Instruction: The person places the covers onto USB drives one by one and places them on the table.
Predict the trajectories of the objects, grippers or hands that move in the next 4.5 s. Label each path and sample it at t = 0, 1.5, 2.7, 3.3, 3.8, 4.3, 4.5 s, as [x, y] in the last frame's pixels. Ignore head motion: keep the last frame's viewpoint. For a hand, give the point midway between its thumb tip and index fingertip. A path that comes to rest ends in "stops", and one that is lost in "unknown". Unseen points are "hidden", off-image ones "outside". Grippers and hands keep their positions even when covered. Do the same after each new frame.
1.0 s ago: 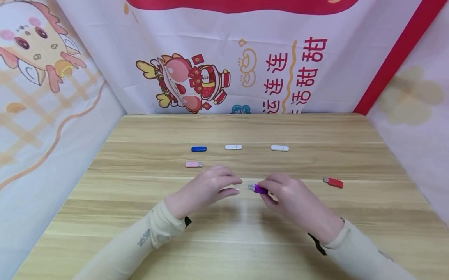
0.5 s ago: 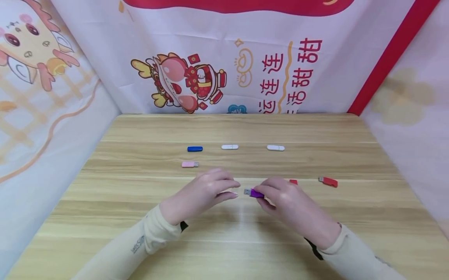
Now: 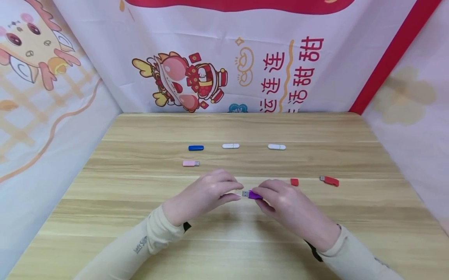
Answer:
purple USB drive: [253, 195] [251, 192] [249, 193] [246, 193] [243, 198] [240, 193] [238, 185]
clear USB cap: [239, 193] [243, 192] [243, 193] [240, 193] [237, 198] [233, 194] [231, 185]
left hand: [238, 194] [241, 193] [242, 195] [241, 195] [237, 199] [233, 195] [232, 186]
right hand: [250, 199] [248, 196] [245, 198] [242, 198] [238, 202] [235, 195] [233, 187]

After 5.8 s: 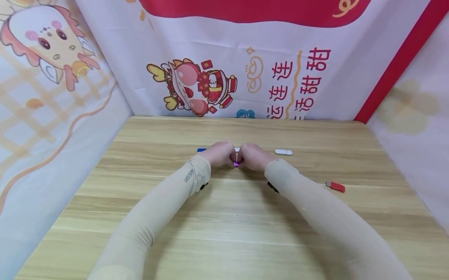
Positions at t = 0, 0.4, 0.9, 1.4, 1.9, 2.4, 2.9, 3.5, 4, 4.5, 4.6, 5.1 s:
red USB drive: [336, 187] [336, 187] [336, 187] [336, 187] [336, 187] [338, 184] [337, 184] [334, 181] [322, 183] [299, 194] [295, 196] [281, 202]
red USB cap: [301, 186] [301, 186] [301, 186] [301, 186] [301, 186] [305, 185] [305, 185] [298, 176] [281, 175] [257, 189] [255, 191] [253, 198]
left hand: [232, 165] [233, 165] [233, 165] [256, 163] [301, 183] [301, 188] [302, 189] [297, 182] [281, 179] [257, 192] [256, 194] [254, 201]
right hand: [234, 165] [235, 164] [237, 165] [275, 155] [323, 171] [334, 187] [335, 188] [333, 188] [317, 186] [295, 197] [291, 199] [279, 205]

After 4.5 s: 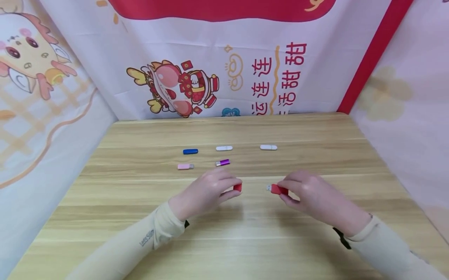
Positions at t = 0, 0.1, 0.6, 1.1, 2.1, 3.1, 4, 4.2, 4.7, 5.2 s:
red USB drive: [278, 189] [274, 192] [261, 199] [252, 202] [248, 202] [250, 204] [252, 200] [254, 199] [266, 185] [280, 171]
red USB cap: [238, 187] [235, 190] [234, 196] [235, 201] [238, 203] [240, 203] [246, 200] [247, 199] [258, 184] [270, 170]
left hand: [238, 190] [236, 192] [234, 199] [235, 203] [237, 206] [240, 208] [247, 203] [248, 201] [259, 187] [270, 174]
right hand: [275, 193] [271, 195] [258, 202] [250, 207] [244, 205] [248, 207] [253, 202] [254, 200] [263, 188] [274, 174]

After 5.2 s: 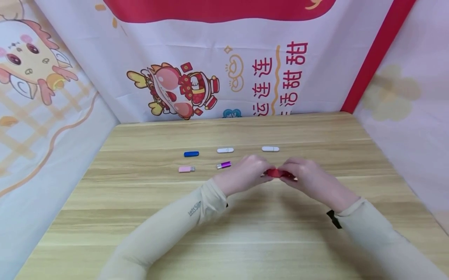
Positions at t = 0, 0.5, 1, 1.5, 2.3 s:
red USB drive: [281, 173] [287, 164] [288, 161] [285, 162] [283, 164]
red USB cap: [272, 173] [278, 164] [280, 160] [279, 163] [277, 164]
left hand: [271, 176] [277, 168] [280, 165] [277, 165] [275, 166]
right hand: [275, 177] [283, 168] [282, 163] stops

